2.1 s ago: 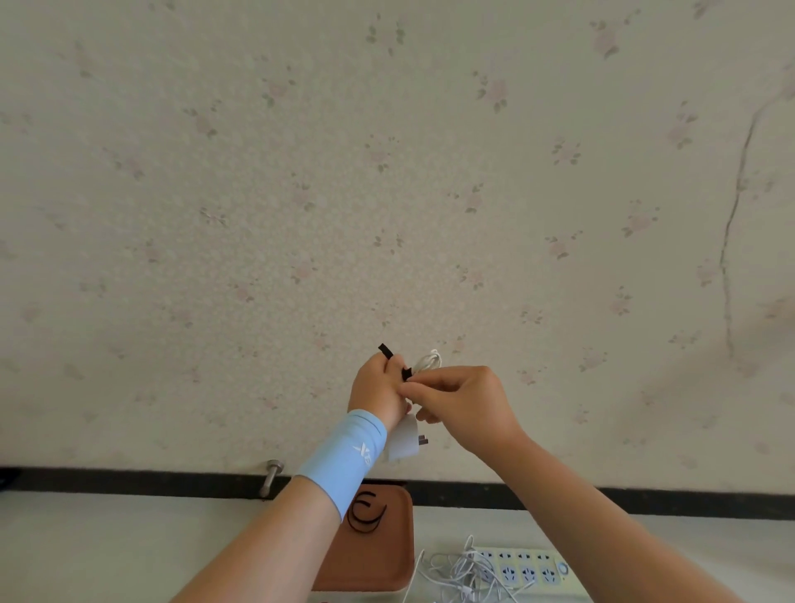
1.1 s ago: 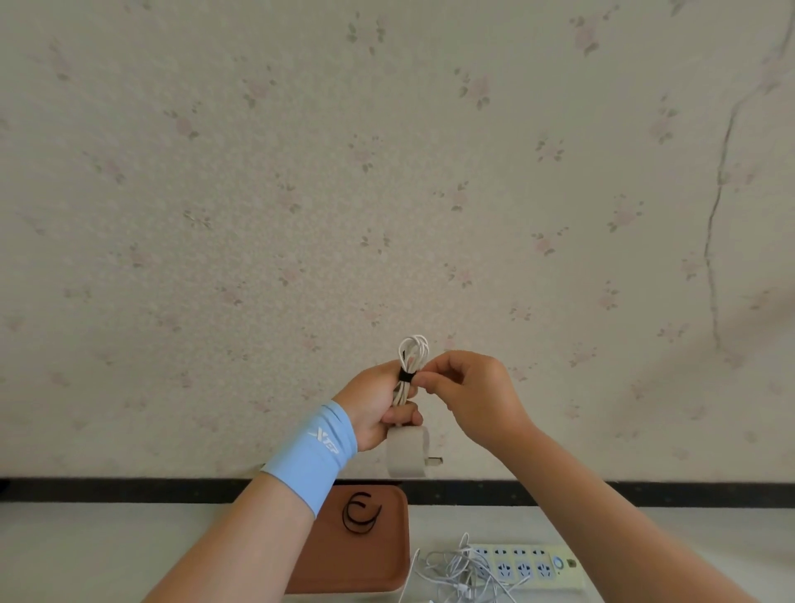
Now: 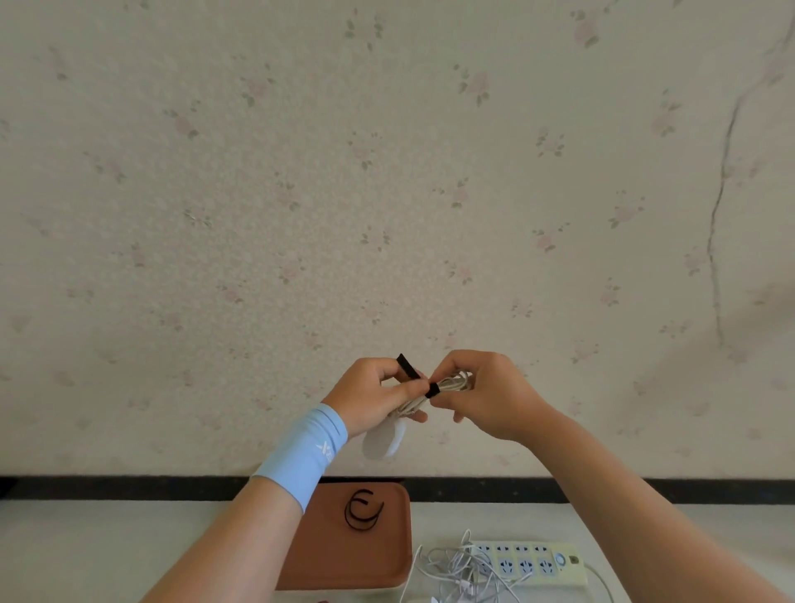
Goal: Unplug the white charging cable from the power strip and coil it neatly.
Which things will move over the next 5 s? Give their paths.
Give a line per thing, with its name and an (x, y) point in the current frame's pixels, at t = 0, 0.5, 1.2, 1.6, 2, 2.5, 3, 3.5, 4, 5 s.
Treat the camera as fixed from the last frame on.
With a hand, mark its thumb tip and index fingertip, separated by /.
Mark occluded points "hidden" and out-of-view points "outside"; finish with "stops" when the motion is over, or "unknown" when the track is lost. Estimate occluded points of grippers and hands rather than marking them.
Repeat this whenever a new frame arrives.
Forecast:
white charger with coiled cable and black strap: (412, 404) (412, 400) (408, 409) (410, 402) (408, 410) (407, 437) (406, 419) (373, 428) (358, 480) (351, 595)
left hand: (426, 383)/(427, 388) (421, 377)/(425, 387) (424, 385)/(429, 397) (426, 375)/(436, 384) (425, 385)/(434, 397) (442, 412)/(440, 420) (415, 393)/(418, 395) (367, 410)/(363, 395) (337, 480)/(335, 442) outside/(329, 594)
right hand: (432, 398)/(434, 391) (430, 400)/(431, 390) (427, 398)/(428, 387) (448, 360)/(424, 347) (433, 391)/(428, 394) (431, 427)/(436, 401) (419, 401)/(414, 395) (363, 466)/(361, 454) (386, 509)/(376, 476) outside

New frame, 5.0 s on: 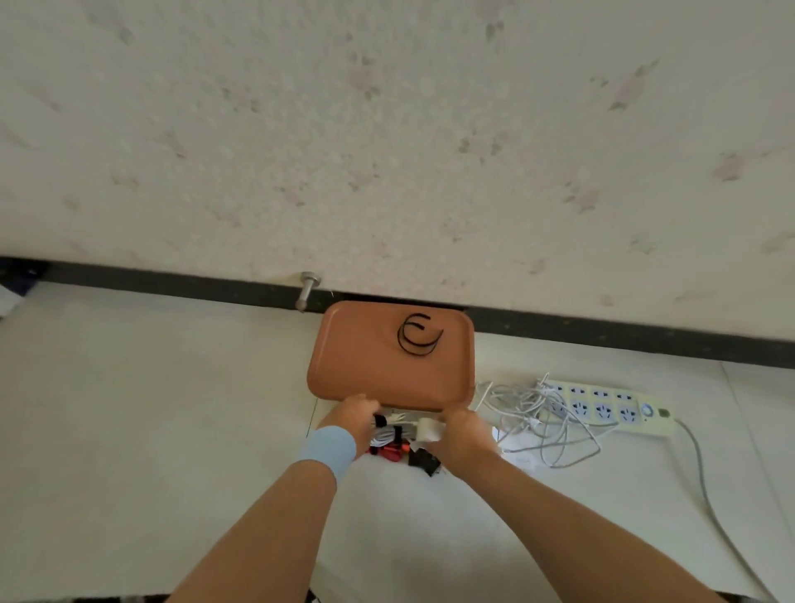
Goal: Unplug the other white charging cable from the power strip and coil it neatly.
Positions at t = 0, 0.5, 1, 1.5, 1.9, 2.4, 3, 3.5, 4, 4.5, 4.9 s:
white charger with coiled cable and black strap: (410, 425) (423, 436) stops
large white charger with long cable: (525, 441) (525, 441) (516, 437) (516, 440) (545, 384) (606, 250) (751, 309) outside outside (786, 287) (772, 272)
left hand: (364, 426)/(380, 411) (431, 409)/(432, 396) (474, 427)/(500, 409) (485, 415)/(508, 400) (546, 393)/(546, 361) (611, 251)/(592, 247) (676, 261)/(651, 247) (629, 160)/(624, 222) outside/(723, 42) (683, 198)/(697, 179) (482, 213)/(510, 213)
right hand: (427, 441)/(442, 429) (485, 418)/(470, 428) (530, 459)/(508, 419) (529, 469)/(512, 424) (556, 385)/(542, 382) (662, 283)/(650, 246) (703, 174)/(655, 185) outside/(784, 72) (728, 206)/(671, 202) (772, 88)/(735, 125) outside

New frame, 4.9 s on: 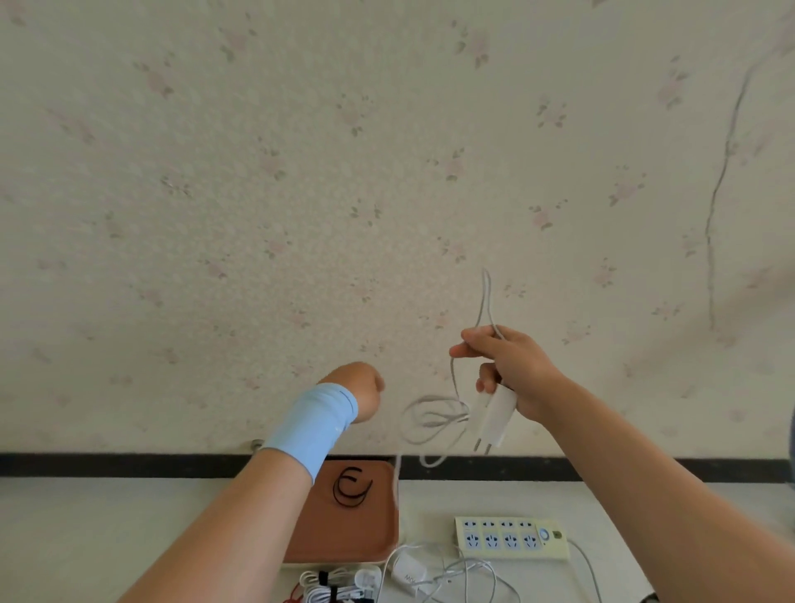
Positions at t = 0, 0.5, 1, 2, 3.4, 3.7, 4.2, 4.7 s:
large white charger with long cable: (483, 416) (474, 421) (475, 434) (481, 424) (522, 436) (478, 441) (485, 422) (515, 423)
left hand: (358, 395)/(379, 392) (404, 336)/(413, 352) (411, 324)/(424, 325) (428, 368)/(416, 369) (375, 335)/(390, 340) (412, 340)/(417, 347) (417, 387)/(428, 377) (373, 343)/(395, 334)
right hand: (466, 334)/(467, 346) (485, 338)/(466, 352) (423, 373)/(443, 390) (471, 339)/(465, 359) (469, 402)/(466, 375) (417, 386)/(436, 401) (462, 341)/(460, 360) (496, 347)/(487, 357)

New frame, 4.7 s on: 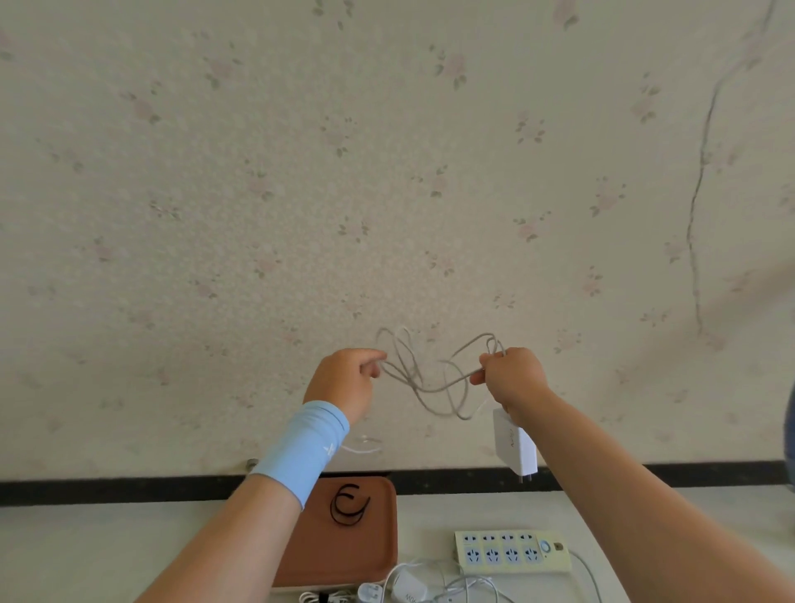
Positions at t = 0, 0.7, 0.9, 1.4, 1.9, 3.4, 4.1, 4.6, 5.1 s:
large white charger with long cable: (507, 435) (472, 442) (482, 431) (514, 430) (459, 456) (500, 438) (472, 440) (462, 461) (465, 443)
left hand: (363, 360)/(385, 350) (432, 422)/(446, 417) (412, 372)/(422, 381) (355, 341)/(368, 336) (378, 326)/(393, 314) (307, 369)/(323, 355) (444, 407)/(447, 410) (372, 336)/(381, 336) (410, 386)/(416, 402)
right hand: (486, 359)/(478, 370) (449, 348)/(446, 367) (458, 338)/(456, 360) (488, 350)/(475, 349) (410, 409)/(401, 411) (490, 363)/(487, 366) (456, 357)/(452, 368) (407, 398)/(414, 421) (437, 352)/(433, 372)

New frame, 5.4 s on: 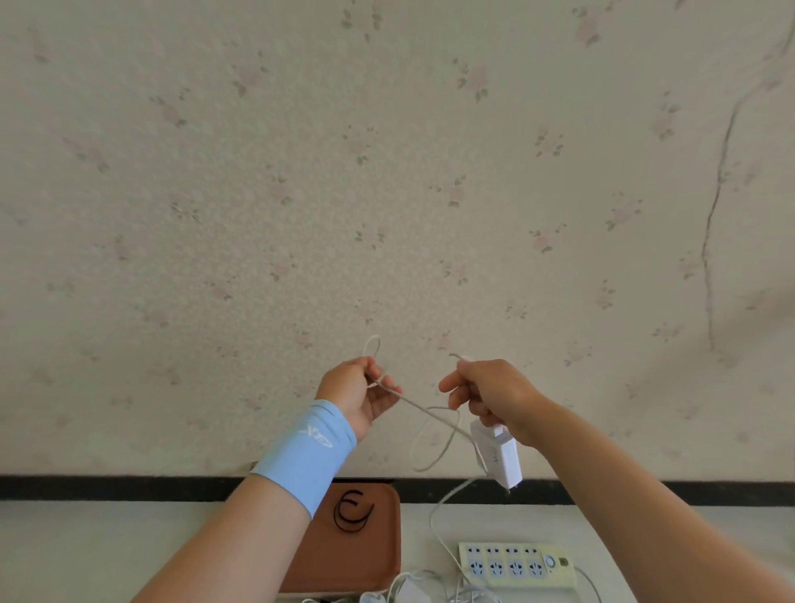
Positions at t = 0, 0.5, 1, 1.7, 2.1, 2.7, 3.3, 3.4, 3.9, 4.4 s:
large white charger with long cable: (488, 453) (468, 477) (468, 484) (472, 465) (498, 470) (466, 460) (465, 451) (462, 459) (494, 475) (464, 487)
left hand: (370, 364)/(379, 365) (300, 342)/(314, 337) (395, 341)/(408, 347) (445, 437)/(458, 421) (393, 350)/(408, 353) (406, 392)/(409, 382) (449, 395)/(443, 393) (457, 407)/(441, 402) (435, 384)/(427, 362) (434, 400)/(418, 406)
right hand: (463, 368)/(443, 394) (429, 405)/(428, 434) (417, 411)/(430, 446) (445, 367)/(435, 390) (438, 384)/(433, 419) (442, 375)/(431, 402) (454, 366)/(432, 379) (443, 369)/(427, 390) (443, 408)/(433, 423) (428, 404)/(424, 440)

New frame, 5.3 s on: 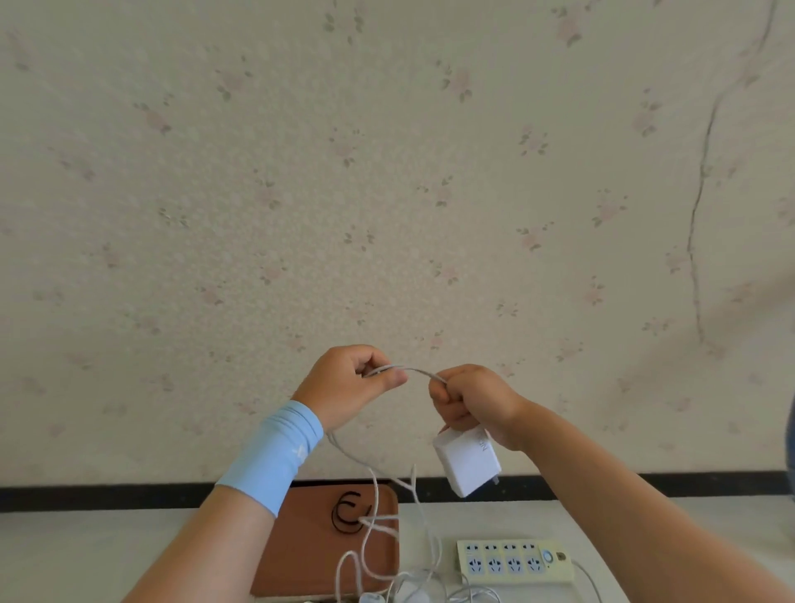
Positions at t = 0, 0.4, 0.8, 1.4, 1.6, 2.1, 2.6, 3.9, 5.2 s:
large white charger with long cable: (461, 460) (483, 458) (471, 496) (452, 499) (446, 493) (454, 496) (462, 462) (470, 442) (474, 459)
left hand: (405, 373)/(390, 384) (373, 365)/(369, 378) (364, 344)/(377, 359) (366, 337)/(379, 346) (356, 330)/(371, 342) (356, 331)/(370, 348) (424, 393)/(431, 404) (446, 402)/(448, 434) (439, 384)/(416, 389)
right hand: (454, 405)/(447, 403) (434, 385)/(447, 409) (384, 463)/(389, 469) (390, 448)/(366, 438) (373, 457)/(375, 474) (372, 467)/(393, 494) (423, 386)/(426, 416) (459, 359)/(444, 372) (431, 389)/(454, 420)

